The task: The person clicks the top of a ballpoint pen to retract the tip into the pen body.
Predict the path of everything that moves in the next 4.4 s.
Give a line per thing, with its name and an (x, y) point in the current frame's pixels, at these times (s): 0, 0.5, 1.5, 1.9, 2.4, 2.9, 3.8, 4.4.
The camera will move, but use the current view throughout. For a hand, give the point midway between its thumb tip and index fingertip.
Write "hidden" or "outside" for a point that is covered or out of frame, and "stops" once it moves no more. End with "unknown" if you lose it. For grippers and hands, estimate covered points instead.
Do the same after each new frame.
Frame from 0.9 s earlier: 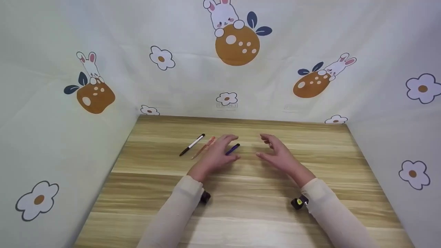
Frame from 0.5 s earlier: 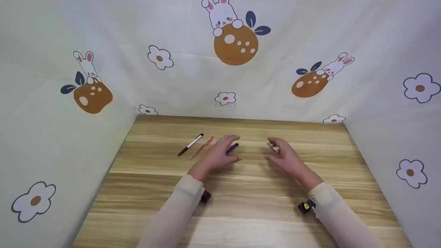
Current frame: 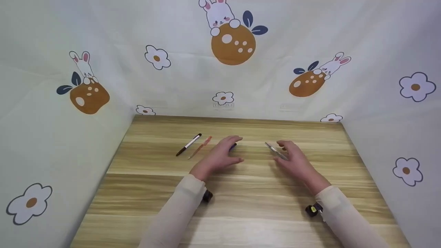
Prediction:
white and gray ballpoint pen: (276, 151) (276, 151) (276, 151) (276, 152) (274, 149) (268, 147) (251, 148) (247, 148)
left hand: (240, 151) (240, 152) (239, 152) (239, 152) (238, 152) (241, 146) (248, 136) (248, 138)
right hand: (273, 152) (279, 155) (278, 157) (278, 158) (276, 156) (267, 154) (249, 159) (246, 160)

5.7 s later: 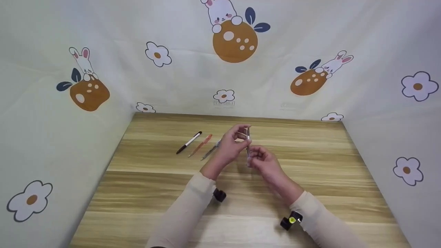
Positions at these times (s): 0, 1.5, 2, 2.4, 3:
left hand: (248, 136) (235, 141) (233, 141) stops
right hand: (246, 158) (255, 156) stops

